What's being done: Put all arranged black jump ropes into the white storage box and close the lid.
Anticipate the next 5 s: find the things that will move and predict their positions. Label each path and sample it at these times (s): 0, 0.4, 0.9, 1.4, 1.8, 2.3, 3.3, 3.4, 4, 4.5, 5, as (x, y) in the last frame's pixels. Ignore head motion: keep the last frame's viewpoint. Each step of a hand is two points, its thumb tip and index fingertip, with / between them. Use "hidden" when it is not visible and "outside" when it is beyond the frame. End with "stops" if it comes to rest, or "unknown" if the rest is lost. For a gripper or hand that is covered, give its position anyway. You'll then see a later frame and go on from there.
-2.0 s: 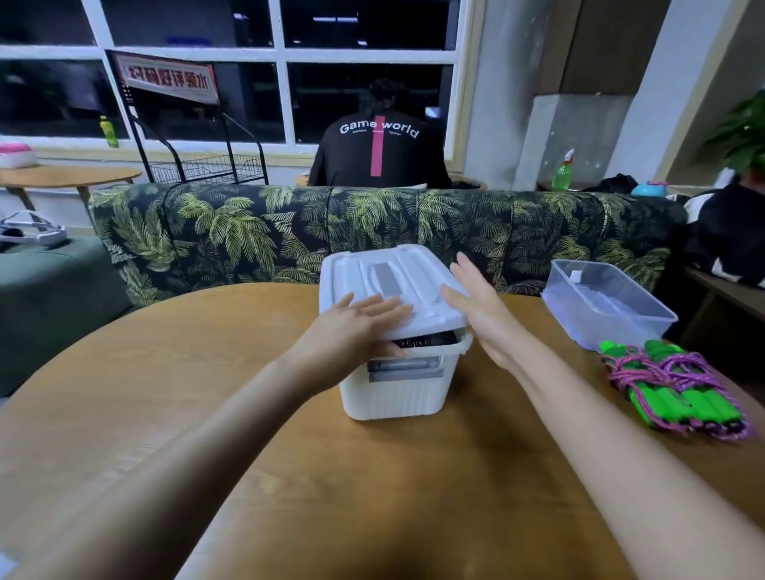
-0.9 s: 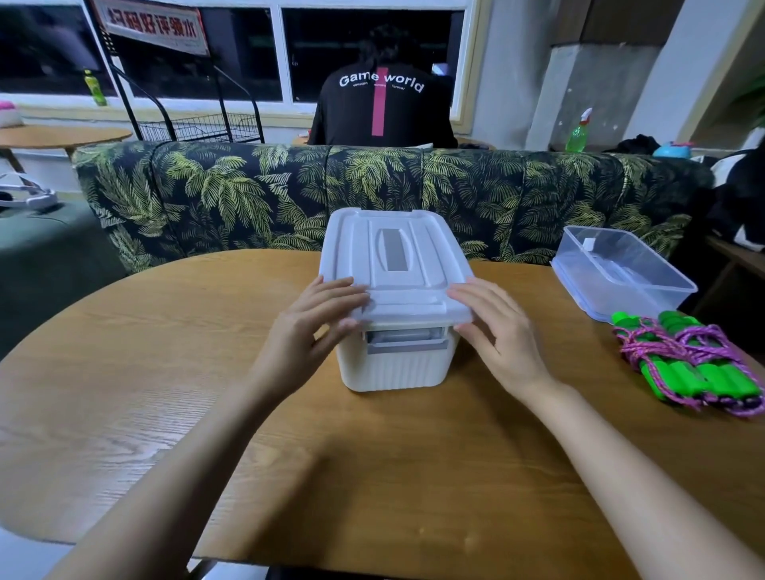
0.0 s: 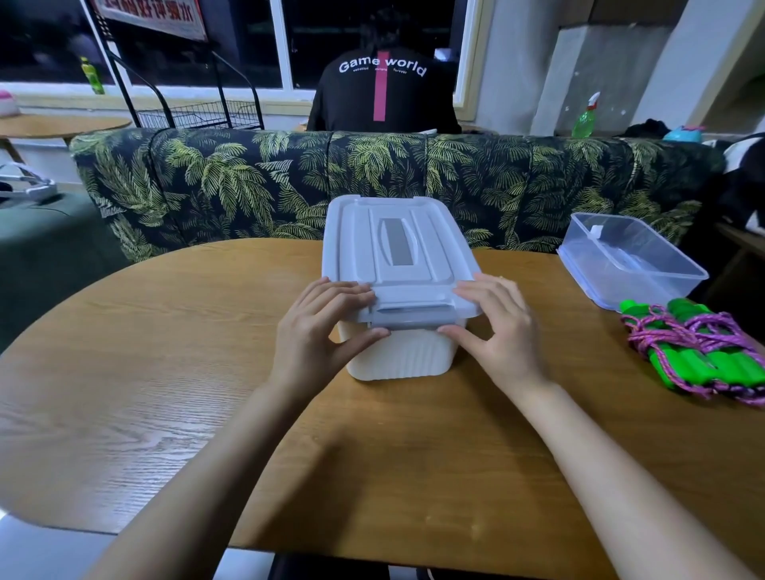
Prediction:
white storage box marked A: (400, 349) (391, 345) (432, 352) (443, 348) (402, 335) (423, 346) (436, 361) (436, 361) (436, 361) (426, 342) (402, 345)
white lid with gray handle: (398, 254) (400, 252) (424, 268) (428, 263) (409, 253) (415, 254) (440, 261) (441, 261) (441, 264) (416, 250) (402, 263)
left hand: (386, 325)/(367, 300) (354, 305)/(348, 287) (379, 285)/(343, 251) (428, 290)/(422, 277) (332, 259)/(330, 247) (418, 299)/(412, 259) (388, 319)/(397, 291) (386, 320)/(396, 294) (418, 329)/(398, 303) (455, 306)/(461, 303) (397, 272)/(402, 282)
right hand: (441, 320)/(457, 290) (437, 311)/(442, 305) (468, 254)/(461, 244) (530, 254)/(501, 250) (455, 313)/(453, 288) (504, 268)/(483, 262) (506, 326)/(502, 300) (508, 328)/(503, 305) (469, 334)/(497, 317) (516, 289)/(515, 274) (453, 263)/(507, 239)

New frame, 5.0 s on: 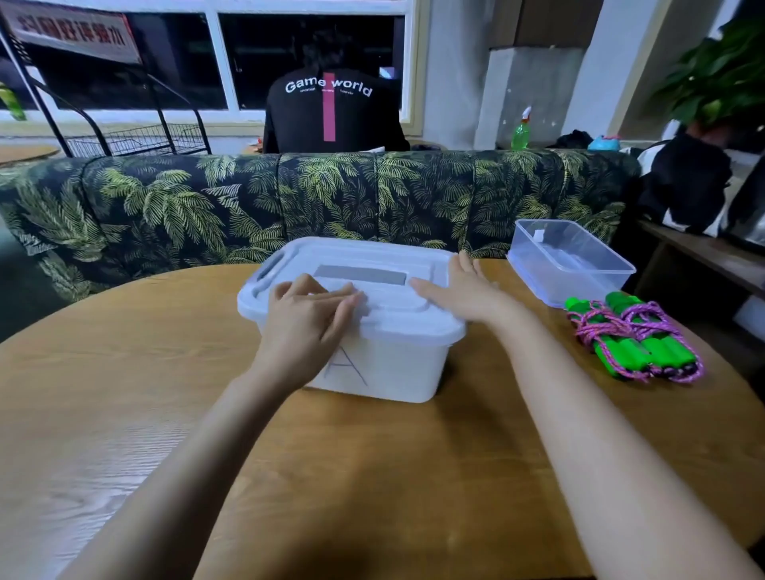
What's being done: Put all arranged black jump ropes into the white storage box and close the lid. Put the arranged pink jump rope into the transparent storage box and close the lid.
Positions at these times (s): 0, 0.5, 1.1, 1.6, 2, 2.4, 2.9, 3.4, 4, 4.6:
white storage box marked A: (365, 365) (366, 367) (366, 367) (366, 365) (364, 363) (373, 302) (378, 290) stops
white lid with gray handle: (359, 282) (362, 287) (362, 286) (362, 286) (363, 281) (371, 238) (374, 230) stops
transparent storage box: (569, 262) (569, 262) (569, 262) (569, 262) (569, 262) (569, 262) (569, 262) (569, 262) (565, 215) (408, 363)
left hand: (352, 294)/(359, 302) (321, 281)/(282, 297) (309, 281)/(305, 281) (315, 276)/(315, 276) (350, 330)/(347, 288) (361, 265)/(358, 241) (361, 263)/(356, 237) (457, 344)/(470, 316) (477, 320)/(491, 284) (313, 396)/(296, 342)
right hand: (407, 279)/(457, 251) (425, 270)/(457, 290) (426, 270)/(425, 277) (424, 270)/(419, 273) (381, 335)/(384, 279) (382, 274)/(390, 238) (419, 278)/(417, 242) (541, 277)/(559, 245) (580, 274)/(586, 280) (504, 390)/(509, 406)

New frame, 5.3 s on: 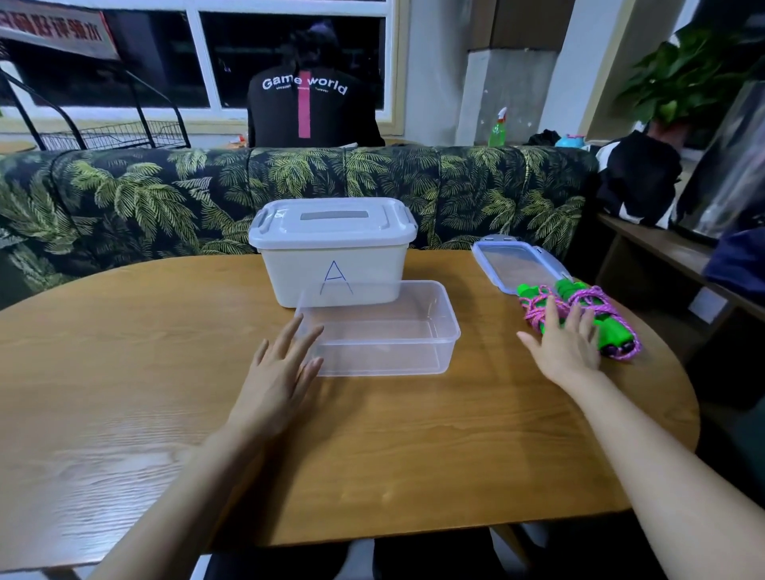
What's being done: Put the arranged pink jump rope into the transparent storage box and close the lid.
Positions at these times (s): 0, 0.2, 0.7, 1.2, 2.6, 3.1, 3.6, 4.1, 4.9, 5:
transparent storage box: (377, 329) (377, 329) (404, 337) (420, 350) (451, 319) (434, 330) (434, 330) (423, 324) (430, 315) (430, 316)
pink jump rope with green handles: (541, 309) (541, 309) (521, 301) (403, 335) (409, 328) stops
pink jump rope with green handles: (598, 315) (598, 315) (598, 315) (598, 315) (578, 311) (425, 306) (418, 337) (410, 345) (409, 366) (409, 366)
left hand: (317, 355)/(319, 330) (323, 350)/(326, 327) (336, 350)/(341, 352) (362, 330)/(370, 307) (424, 325)/(419, 311) (404, 340)/(367, 275) (405, 352)/(408, 324) (400, 325)/(385, 321) (440, 316)/(433, 288) (440, 316)/(433, 289)
right hand: (522, 330)/(555, 298) (518, 333)/(550, 304) (516, 313)/(537, 304) (416, 351)/(416, 326) (574, 329)/(586, 309) (451, 332)/(437, 301) (437, 368)/(423, 317) (426, 354)/(412, 316) (497, 299)/(509, 282) (498, 302)/(506, 293)

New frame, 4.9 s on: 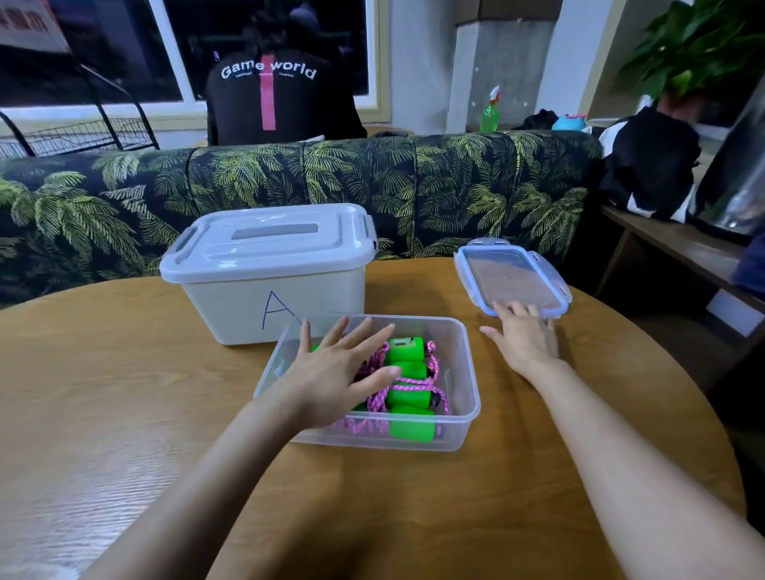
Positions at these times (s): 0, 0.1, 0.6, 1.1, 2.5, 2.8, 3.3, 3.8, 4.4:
transparent storage box: (373, 383) (373, 384) (362, 394) (336, 464) (336, 464) (336, 464) (336, 464) (351, 464) (267, 445)
transparent lid with blue rim: (510, 279) (508, 284) (512, 265) (419, 241) (352, 374) (354, 378) (351, 391) (362, 392) (269, 379)
pink jump rope with green handles: (388, 355) (388, 355) (388, 355) (388, 355) (388, 355) (388, 355) (388, 355) (376, 375) (297, 373)
pink jump rope with green handles: (380, 404) (380, 404) (380, 404) (380, 404) (380, 404) (380, 404) (380, 404) (380, 418) (300, 411)
left hand: (395, 370)/(394, 323) (396, 370)/(394, 324) (393, 390)/(391, 339) (249, 264)/(229, 242) (270, 379)/(263, 345) (280, 388)/(271, 351) (296, 461)/(300, 395) (252, 374)/(241, 344) (179, 392)/(164, 365)
right hand: (482, 323)/(496, 300) (483, 326)/(493, 313) (549, 291)/(546, 294) (560, 229)/(534, 239) (411, 399)/(416, 354) (418, 401)/(419, 360) (420, 464)/(425, 398) (473, 397)/(495, 357) (358, 376)/(377, 337)

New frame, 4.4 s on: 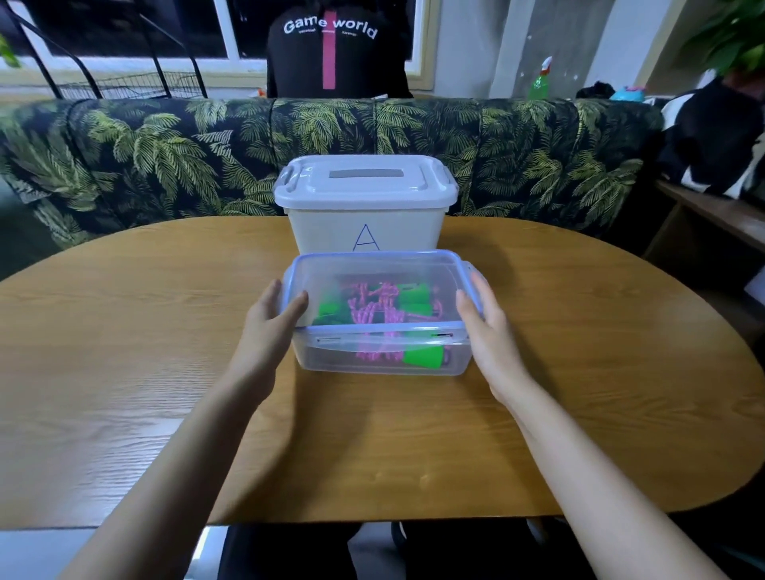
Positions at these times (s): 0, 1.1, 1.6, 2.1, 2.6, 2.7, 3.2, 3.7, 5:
transparent storage box: (380, 337) (386, 339) (386, 339) (383, 341) (394, 345) stops
transparent lid with blue rim: (378, 289) (388, 297) (389, 293) (386, 296) (399, 299) stops
left hand: (304, 294)/(283, 276) (329, 305)/(338, 286) (331, 307)/(341, 290) (302, 303)/(288, 285) (325, 305)/(290, 273) (357, 312)/(339, 259) (382, 349)/(378, 292) (380, 353)/(376, 293) (354, 358)/(356, 295)
right hand: (457, 289)/(467, 263) (450, 328)/(443, 296) (461, 320)/(448, 295) (474, 307)/(475, 282) (487, 297)/(494, 269) (461, 305)/(461, 269) (443, 342)/(443, 289) (451, 347)/(449, 291) (444, 350)/(443, 292)

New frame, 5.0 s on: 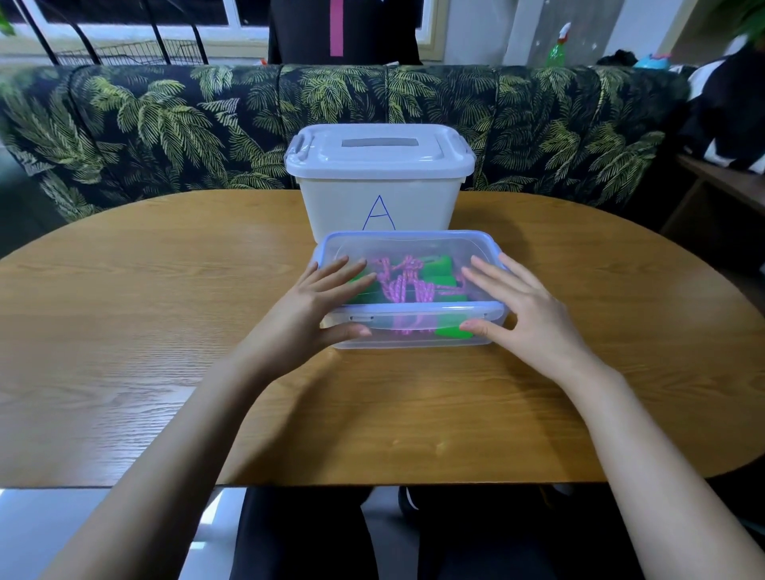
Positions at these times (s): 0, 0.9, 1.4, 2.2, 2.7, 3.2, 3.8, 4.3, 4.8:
transparent storage box: (410, 313) (410, 313) (410, 313) (403, 320) (417, 323) (414, 320) (380, 321) (398, 312) (400, 312)
transparent lid with blue rim: (410, 269) (410, 268) (408, 269) (398, 279) (415, 279) (413, 280) (379, 284) (398, 270) (399, 269)
pink jump rope with green handles: (404, 271) (404, 271) (404, 271) (403, 273) (434, 284) (432, 281) (395, 302) (405, 311) (406, 312)
pink jump rope with green handles: (408, 300) (408, 300) (408, 300) (377, 302) (389, 289) (387, 286) (373, 274) (401, 268) (402, 267)
left hand: (371, 327)/(372, 265) (371, 322)/(370, 264) (363, 321)/(368, 269) (396, 311)/(395, 281) (414, 366)/(397, 286) (408, 351)/(396, 290) (352, 333)/(346, 314) (360, 318)/(351, 282) (359, 314)/(353, 284)
right hand: (462, 320)/(461, 263) (463, 318)/(463, 264) (463, 314)/(463, 263) (473, 298)/(451, 288) (456, 359)/(453, 306) (446, 346)/(452, 309) (450, 294)/(437, 270) (455, 319)/(446, 292) (451, 319)/(452, 283)

